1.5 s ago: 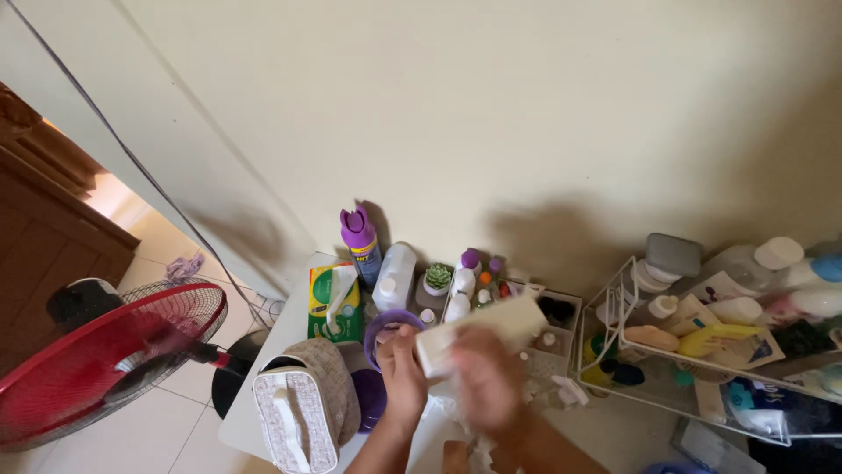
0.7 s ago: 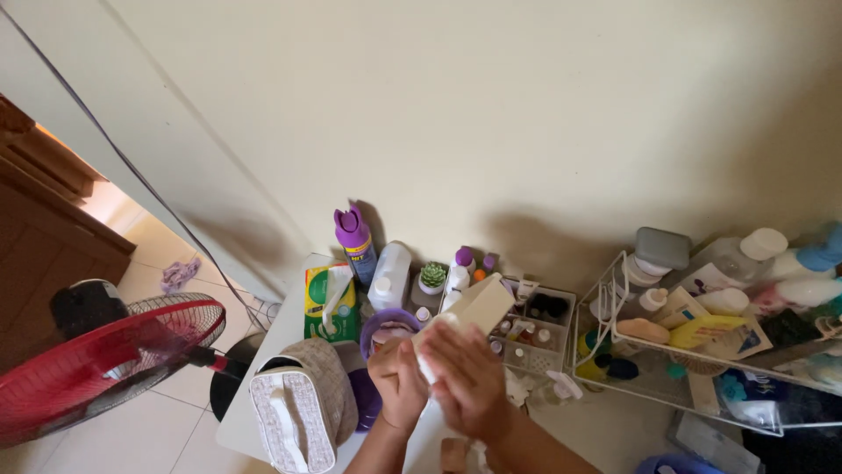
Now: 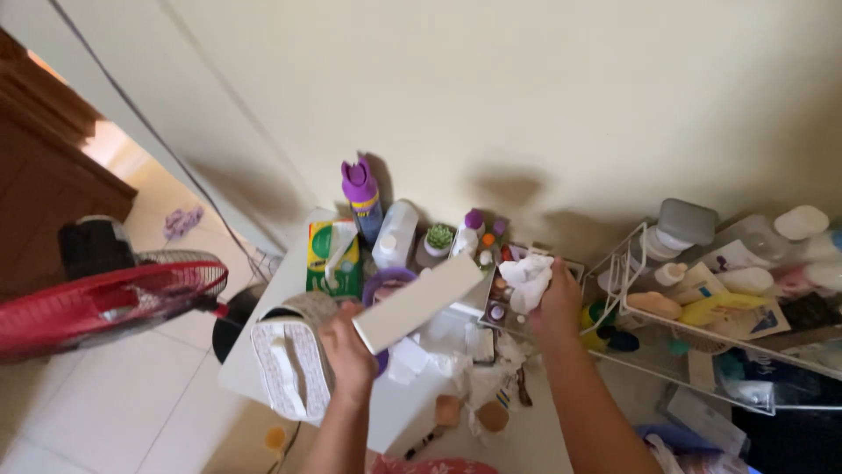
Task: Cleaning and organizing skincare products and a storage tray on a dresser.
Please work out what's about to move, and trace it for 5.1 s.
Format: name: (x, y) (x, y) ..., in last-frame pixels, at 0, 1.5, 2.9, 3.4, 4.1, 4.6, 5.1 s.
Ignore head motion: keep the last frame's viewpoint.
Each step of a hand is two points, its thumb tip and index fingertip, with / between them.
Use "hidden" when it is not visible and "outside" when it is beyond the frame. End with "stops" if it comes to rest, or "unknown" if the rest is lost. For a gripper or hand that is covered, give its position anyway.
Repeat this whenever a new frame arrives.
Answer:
cream rectangular drawer tray: (418, 303) (383, 377) (374, 362) (394, 363) (417, 360) (379, 355) (391, 347)
crumpled white wipe: (526, 280) (468, 413) (465, 422) stops
small clear plastic bag: (447, 358) (447, 358) hidden (449, 372) (401, 349) (370, 350) (383, 340)
clear plastic packet with white contents: hidden (433, 342) (433, 342) (433, 342) (433, 342) (433, 342) (445, 329)
left hand: (352, 310)/(369, 316) (361, 387)/(378, 379) (351, 367)/(369, 356) (371, 370)/(385, 362) (405, 379)/(406, 360) (366, 369)/(375, 351) (369, 351)/(386, 343)
right hand: (559, 260)/(543, 257) (478, 420)/(490, 420) (469, 396)/(466, 382) (487, 388)/(493, 372) (420, 375)/(437, 367) (460, 352)/(481, 349) (458, 337)/(471, 339)

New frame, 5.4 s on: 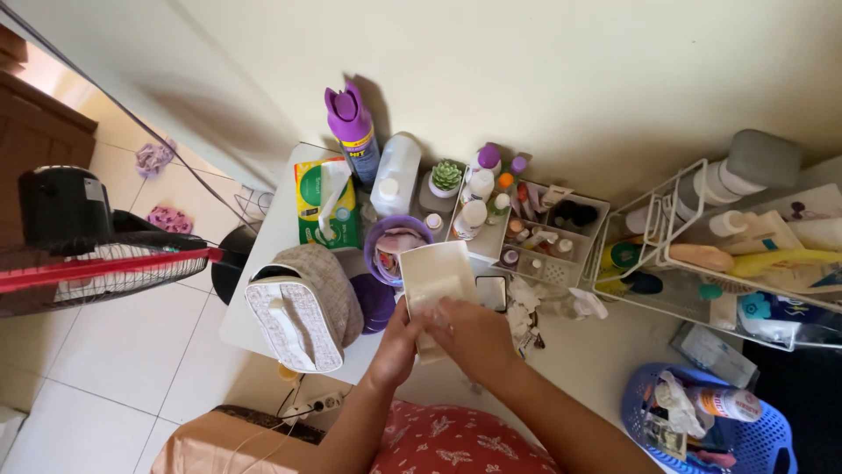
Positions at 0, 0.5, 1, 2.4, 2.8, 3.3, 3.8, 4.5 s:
cream rectangular drawer tray: (441, 290) (399, 290) (408, 301) (419, 297) (437, 298) (438, 292) (447, 303) (458, 302)
small clear plastic bag: (413, 310) (409, 312) (417, 324) (428, 320) (448, 325) hidden hidden hidden
clear plastic packet with white contents: (437, 303) (400, 297) (407, 306) (418, 303) (436, 307) hidden hidden hidden
gold wristwatch: hidden hidden hidden hidden (468, 288) (441, 294) (453, 296) (434, 289)
left hand: (429, 312)/(430, 290) (389, 306)/(392, 289) (395, 315)/(399, 298) (407, 310)/(408, 298) (428, 313)/(426, 296) (427, 317)/(429, 298) (432, 315)/(439, 306) (431, 317)/(445, 308)
right hand: (431, 324)/(440, 309) (489, 319)/(500, 319) (494, 327)/(506, 330) (489, 312)/(489, 304) (476, 295)/(471, 305) (433, 332)/(443, 310) (453, 336)/(452, 316) (443, 324)/(435, 306)

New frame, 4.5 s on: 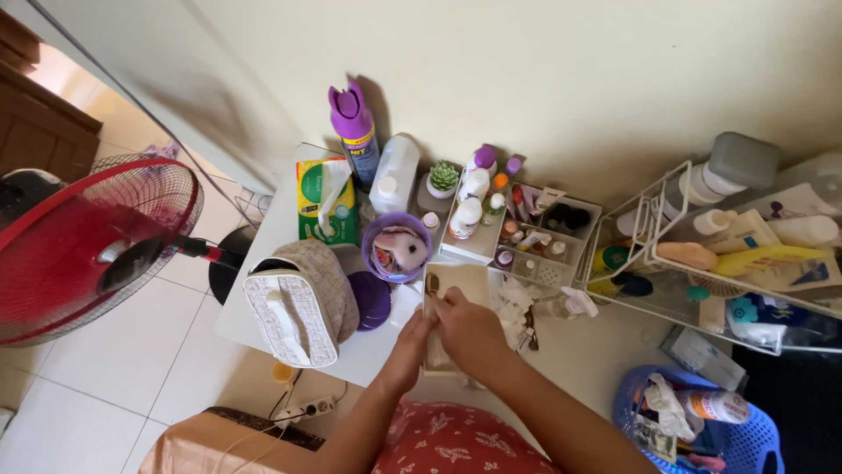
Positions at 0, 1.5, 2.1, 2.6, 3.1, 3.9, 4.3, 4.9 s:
cream rectangular drawer tray: (457, 300) (427, 315) (437, 305) (429, 300) (439, 305) (442, 306) (447, 312) (455, 319)
small clear plastic bag: hidden (442, 336) (445, 326) (447, 318) (455, 328) (457, 329) (461, 334) hidden
clear plastic packet with white contents: hidden (413, 333) (426, 327) (422, 326) (429, 328) (431, 330) (435, 335) (444, 342)
gold wristwatch: (433, 286) (419, 297) (424, 287) (411, 282) (420, 283) (422, 283) (427, 286) (437, 290)
black strap wristwatch: hidden hidden (470, 271) (427, 280) (436, 282) (439, 285) (444, 290) (453, 297)
brown strap wristwatch: (530, 330) hidden hidden hidden hidden hidden (509, 299) (494, 281)
crumpled white tissue: (514, 299) (514, 299) (514, 299) (514, 299) (514, 299) (534, 352) (539, 340) (505, 326)
left hand: (429, 314)/(443, 306) (391, 309)/(425, 301) (414, 304)/(424, 293) (402, 299)/(419, 286) (409, 302)/(426, 290) (410, 303)/(429, 295) (416, 307)/(436, 296) (426, 310)/(445, 305)
right hand: (440, 320)/(433, 302) (455, 333)/(444, 305) (473, 286)/(478, 277) (524, 282)/(503, 263) (523, 328)/(529, 324) (515, 325)/(520, 322) (518, 284)/(512, 280) (488, 290)/(482, 283)

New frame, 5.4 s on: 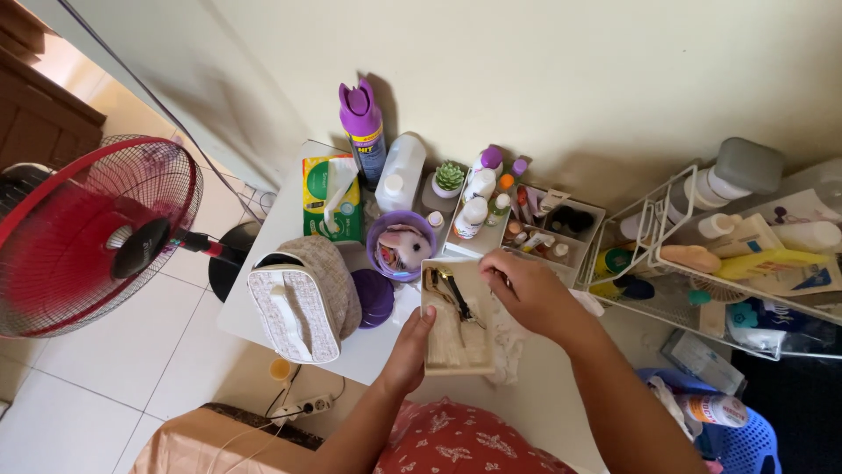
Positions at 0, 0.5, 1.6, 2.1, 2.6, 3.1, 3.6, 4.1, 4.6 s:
cream rectangular drawer tray: (457, 316) (454, 311) (403, 304) (413, 306) (418, 298) (409, 278) (417, 290) (383, 307) (386, 320)
small clear plastic bag: hidden hidden (423, 328) (429, 331) (435, 321) (425, 300) (435, 314) (405, 329) (407, 341)
clear plastic packet with white contents: (446, 340) (444, 335) (398, 330) (406, 332) (412, 322) (402, 303) (409, 315) (378, 335) (379, 345)
gold wristwatch: (438, 288) (433, 284) (384, 285) (393, 283) (398, 275) (387, 254) (397, 264) (360, 285) (363, 295)
black strap wristwatch: (455, 294) (454, 288) (403, 287) (414, 286) (418, 278) (411, 258) (419, 267) (383, 287) (385, 298)
brown strap wristwatch: (505, 280) (463, 275) (410, 273) (423, 277) (427, 268) (418, 247) (428, 259) (394, 272) (396, 284)
slim makeup brush: hidden hidden hidden (528, 250) (537, 206) hidden hidden hidden hidden
peach makeup puff: hidden hidden (453, 319) (453, 319) (453, 319) (453, 319) (453, 319) (453, 319) (453, 298)
crumpled white tissue: hidden hidden (515, 308) (522, 292) (533, 265) (543, 240) (510, 259) (514, 299) (514, 299)
left hand: (429, 308)/(447, 306) (426, 304)/(442, 298) (374, 305)/(396, 298) (384, 302)/(407, 294) (389, 293)/(411, 288) (378, 275)/(399, 269) (390, 287)/(406, 277) (356, 310)/(373, 294) (358, 320)/(373, 306)
right hand: (483, 278)/(489, 274) (480, 278)/(474, 263) (441, 364)/(441, 362) (532, 252)/(538, 235) (543, 206)/(537, 194) (552, 209)/(543, 198) (526, 247)/(528, 231) (453, 320)/(453, 308) (433, 327)/(435, 325)

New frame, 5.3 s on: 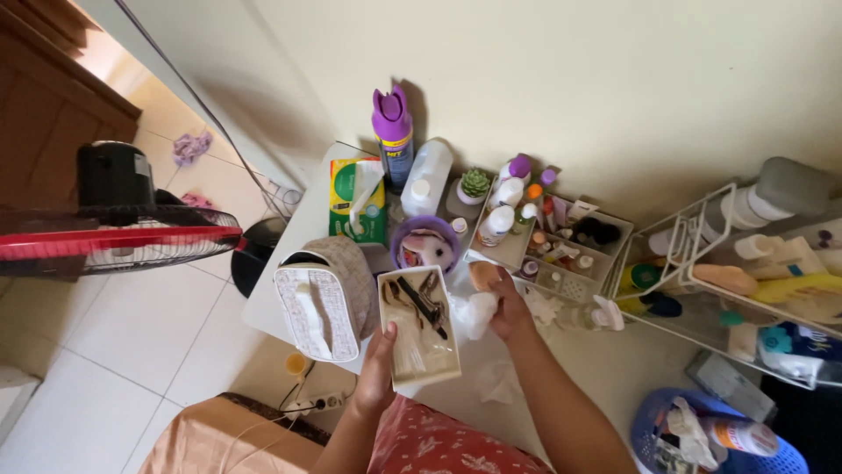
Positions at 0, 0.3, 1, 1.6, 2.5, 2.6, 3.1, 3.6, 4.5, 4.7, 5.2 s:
cream rectangular drawer tray: (418, 328) (428, 330) (423, 325) (426, 319) (455, 288) (464, 295) (475, 337) (475, 305) (469, 302) (470, 302) (480, 296)
clear plastic packet with white contents: (410, 352) (418, 353) (414, 348) (416, 342) (444, 311) (451, 319) (461, 356) (465, 315) (459, 310) (461, 311) hidden
gold wristwatch: (399, 300) (407, 304) (402, 299) (406, 292) (433, 263) (441, 269) (464, 307) hidden hidden hidden hidden
black strap wristwatch: (420, 305) (429, 310) (425, 305) (428, 298) (455, 271) (464, 277) (482, 325) (484, 295) (479, 292) (482, 294) (496, 290)
brown strap wristwatch: (430, 292) (440, 296) (436, 291) (440, 285) (466, 256) (477, 264) (494, 317) (495, 288) hidden hidden hidden
peach makeup puff: (484, 275) (488, 296) (482, 265) (484, 260) hidden hidden hidden hidden hidden hidden hidden
small organizer drawer with cosmetics: hidden (500, 265) (482, 272) (486, 261) hidden hidden hidden hidden hidden hidden hidden
left hand: (391, 322)/(406, 312) (399, 325)/(415, 313) (395, 319)/(413, 309) (398, 313)/(415, 304) (421, 286)/(439, 277) (432, 289)/(444, 276) (458, 324)/(453, 305) (451, 319)/(444, 320) (441, 320)/(439, 315) (441, 318)/(437, 313) (459, 306)/(439, 295)
right hand: (488, 284)/(490, 265) (495, 300)/(492, 284) (488, 265)/(498, 270) (470, 284)/(477, 272) (499, 323)/(504, 309) (501, 302)/(495, 285) (491, 363)/(489, 368) (491, 323)/(494, 329) (486, 318)/(489, 320) (489, 313)/(491, 310) (506, 300)/(507, 295)

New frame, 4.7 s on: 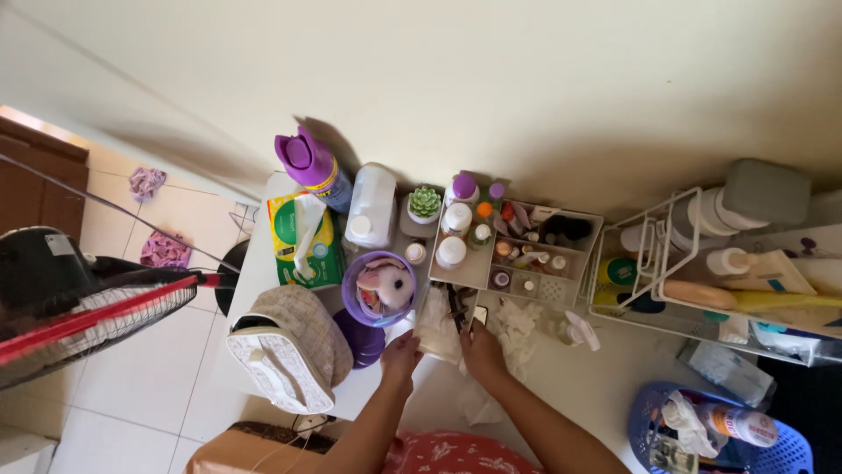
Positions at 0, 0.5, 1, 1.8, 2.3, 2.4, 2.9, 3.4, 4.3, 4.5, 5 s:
cream rectangular drawer tray: (445, 316) (454, 308) (453, 293) hidden hidden hidden hidden hidden hidden hidden hidden
crumpled white wipe: (480, 404) (480, 404) (480, 404) (480, 404) (480, 404) (480, 404) (480, 404) (480, 404) (474, 401) (472, 399) (534, 397)
square mirrored compact: (480, 316) (475, 320) (471, 324) (454, 300) hidden hidden hidden hidden hidden hidden hidden
slim cream bottle with white cap: (416, 254) (416, 254) (416, 254) (416, 254) (416, 254) (416, 254) (416, 254) (413, 232) (437, 375) (458, 372) (514, 363)
left hand: (418, 336)/(415, 329) (435, 321)/(414, 310) (448, 302)/(427, 298) (436, 302)/(442, 302) (455, 298)/(450, 283) (453, 289)/(448, 274) (420, 241)/(405, 222) (410, 232)/(402, 227) (402, 312)/(424, 317) (429, 314)/(457, 316) (534, 357)/(523, 332)
right hand: (463, 328)/(466, 323) (478, 311)/(481, 304) (474, 350)/(469, 330) (460, 321)/(460, 310) (465, 302)/(460, 288) (474, 310)/(474, 298) (508, 349)/(497, 319) (541, 337)/(565, 337) (513, 367)/(511, 349) (465, 431)/(454, 403) (537, 355)/(525, 355)

